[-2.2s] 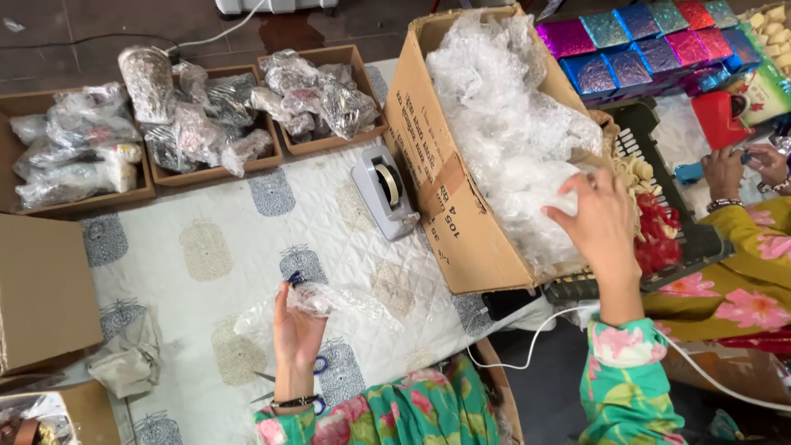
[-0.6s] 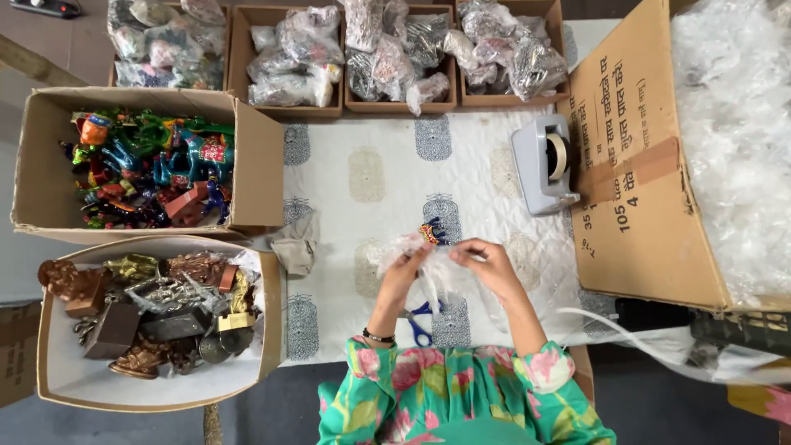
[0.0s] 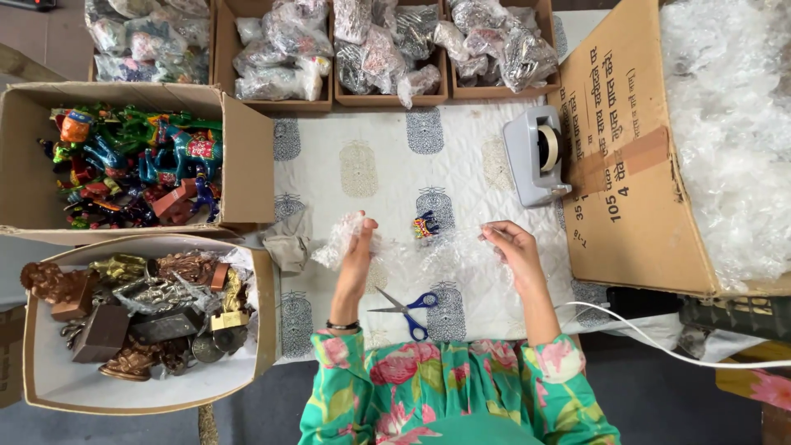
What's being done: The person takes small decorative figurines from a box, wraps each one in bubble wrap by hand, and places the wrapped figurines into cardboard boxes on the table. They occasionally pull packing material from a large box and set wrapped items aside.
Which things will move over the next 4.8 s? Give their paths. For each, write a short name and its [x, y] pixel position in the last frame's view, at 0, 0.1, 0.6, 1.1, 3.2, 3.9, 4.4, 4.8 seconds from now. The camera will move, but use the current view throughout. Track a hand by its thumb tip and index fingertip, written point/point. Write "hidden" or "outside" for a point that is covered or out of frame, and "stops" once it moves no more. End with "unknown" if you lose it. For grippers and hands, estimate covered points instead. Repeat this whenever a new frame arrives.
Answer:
narrow strip of clear bubble wrap: [414, 256] [413, 254] [428, 234] [469, 222] hidden [352, 242] hidden hidden
left hand: [365, 226]/[377, 225] [383, 230]/[391, 238] [326, 223]/[324, 208] [460, 235]/[447, 182] unknown
right hand: [487, 230]/[484, 229] [470, 235]/[468, 228] [546, 219]/[536, 210] [480, 230]/[478, 201] [663, 32]/[665, 21] [753, 112]/[751, 101] [688, 220]/[684, 170] [745, 182]/[762, 162]

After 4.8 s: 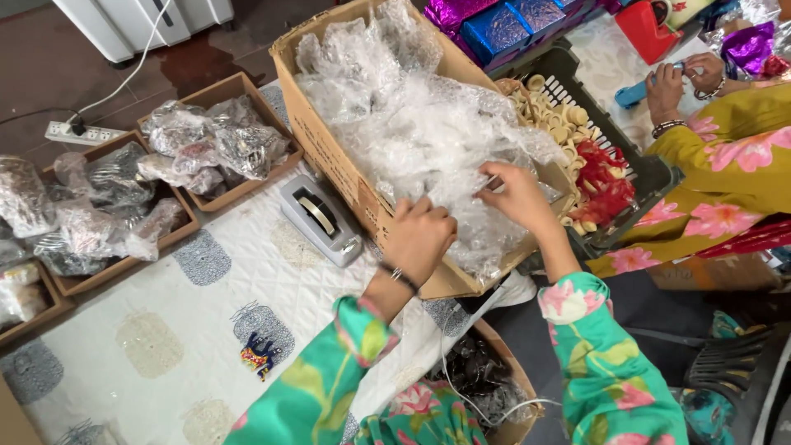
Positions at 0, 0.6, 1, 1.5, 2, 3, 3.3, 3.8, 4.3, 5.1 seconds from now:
clear bubble wrap sheet: hidden hidden [445, 202] [456, 213] [434, 174] [315, 214] [314, 277] [281, 369] [248, 419] outside
left hand: [452, 238]/[448, 233] [431, 234]/[439, 222] [416, 188]/[410, 182] [435, 211]/[437, 181] [406, 173]/[406, 169] [293, 244]/[310, 227] [294, 298]/[289, 294] [242, 383]/[249, 381] outside/[189, 435] [236, 436]/[232, 430]
right hand: [478, 196]/[478, 174] [459, 227]/[449, 192] [482, 214]/[471, 190] [482, 220]/[467, 181] [458, 212]/[454, 206] [434, 238]/[415, 227] [301, 335]/[310, 264] [247, 346]/[230, 345] [281, 385]/[263, 343] [250, 403]/[251, 397]

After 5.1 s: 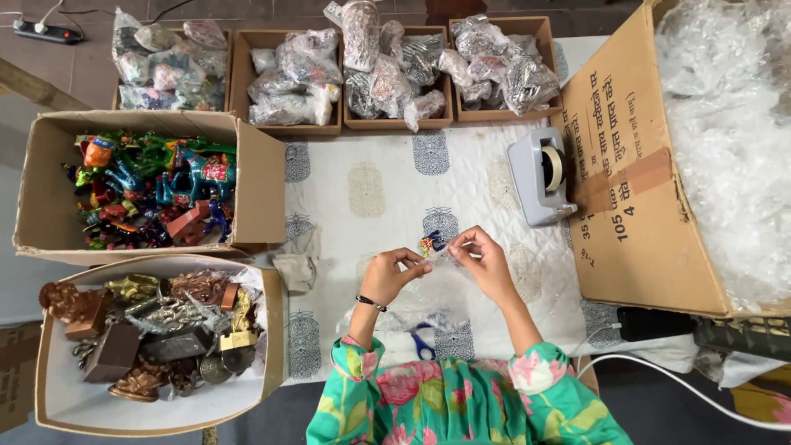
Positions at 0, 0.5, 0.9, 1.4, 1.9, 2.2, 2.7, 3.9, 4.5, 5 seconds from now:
clear bubble wrap sheet: [430, 287] [432, 279] [441, 294] [438, 285] [428, 290] [444, 280] [472, 287] [452, 268] [436, 262] [434, 279]
left hand: [429, 266]/[421, 262] [447, 252]/[431, 250] [431, 251]/[425, 250] [402, 245]/[407, 246] [407, 248]/[406, 254] [405, 256]/[403, 261] [404, 267]/[405, 260] [405, 275]/[407, 280] [405, 288]/[403, 294] [386, 264]/[386, 273]
right hand: [454, 250]/[458, 246] [455, 246]/[455, 241] [452, 249]/[453, 246] [466, 249]/[468, 244] [456, 261]/[457, 243] [492, 236]/[493, 237] [499, 230]/[503, 232] [509, 234]/[517, 231] [446, 300]/[454, 266] [458, 314]/[453, 291]

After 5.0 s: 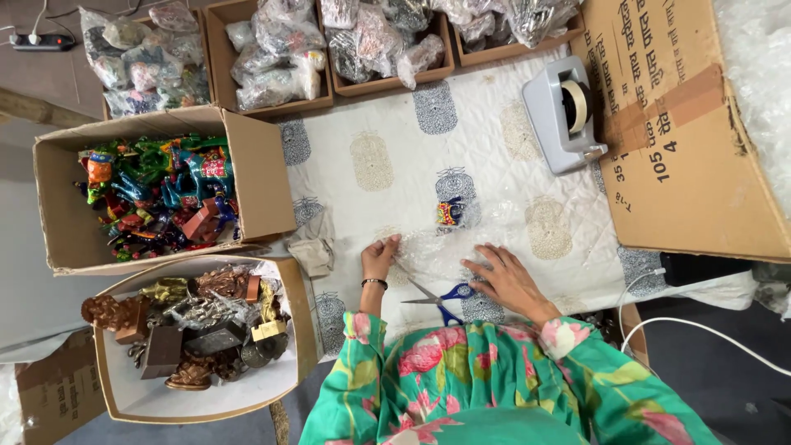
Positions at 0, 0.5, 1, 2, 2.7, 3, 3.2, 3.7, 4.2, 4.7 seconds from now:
clear bubble wrap sheet: [445, 247] [438, 236] [424, 247] [427, 214] [437, 201] [434, 194] stops
left hand: [395, 236]/[397, 244] [392, 234]/[392, 232] [375, 230]/[376, 229] [372, 219]/[358, 209] [455, 262]/[418, 219] [453, 266]/[418, 219] [452, 267]/[417, 220] [452, 271]/[418, 219] [453, 259]/[429, 221] [452, 261]/[450, 232]
right hand: [472, 284]/[464, 261] [469, 207]/[475, 182] [476, 232]/[482, 228] [478, 224]/[482, 196] [476, 247]/[502, 199] [470, 248]/[459, 235] [455, 254]/[450, 244] [456, 247]/[459, 243] [459, 247]/[460, 241] [464, 249]/[465, 243]

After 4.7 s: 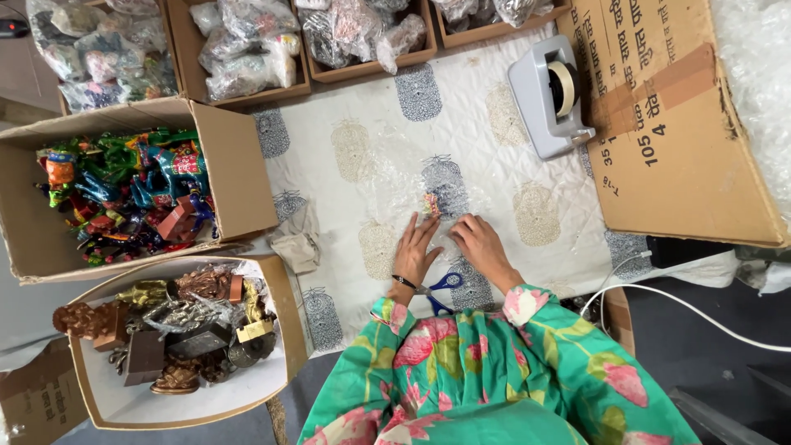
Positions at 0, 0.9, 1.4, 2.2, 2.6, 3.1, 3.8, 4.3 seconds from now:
right hand: [453, 238]/[454, 232] [450, 236]/[449, 232] [444, 239]/[445, 234] [450, 246]/[447, 236] [450, 248]/[449, 238] [442, 243]/[441, 233] [454, 252]/[447, 241] [489, 232]/[490, 228]

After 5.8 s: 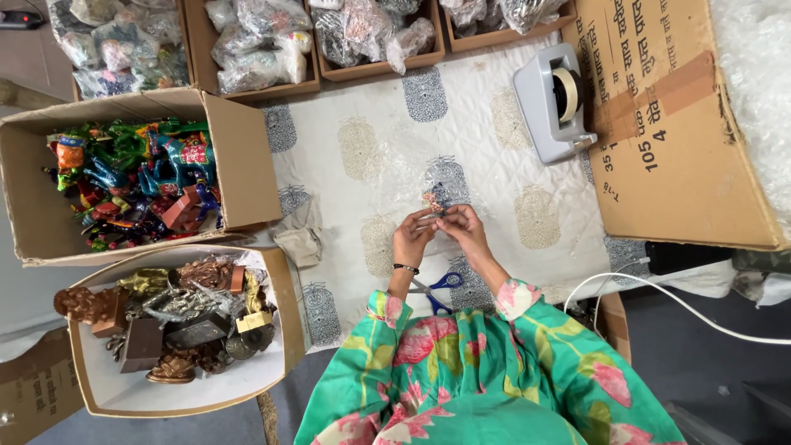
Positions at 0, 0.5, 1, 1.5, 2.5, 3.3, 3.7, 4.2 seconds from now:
clear bubble wrap sheet: [423, 183] [422, 186] [424, 187] [424, 187] [411, 191] [428, 208] [426, 204] [400, 192]
small blue and orange painted animal figurine: [435, 198] [435, 201] [434, 203] [435, 202] [439, 204] [441, 222] [442, 231] [451, 239]
left hand: [435, 227]/[428, 209] [269, 262]/[253, 259] [220, 305]/[205, 310] [209, 304]/[202, 296] [428, 261]/[390, 216] [453, 266]/[429, 214] [399, 193]/[389, 182] [365, 177]/[339, 164]
right hand: [442, 221]/[447, 212] [449, 214]/[443, 213] [446, 216]/[441, 216] [447, 218]/[442, 217] [452, 221]/[432, 184] [440, 238]/[454, 206] [445, 246]/[453, 213] [449, 256]/[459, 223]

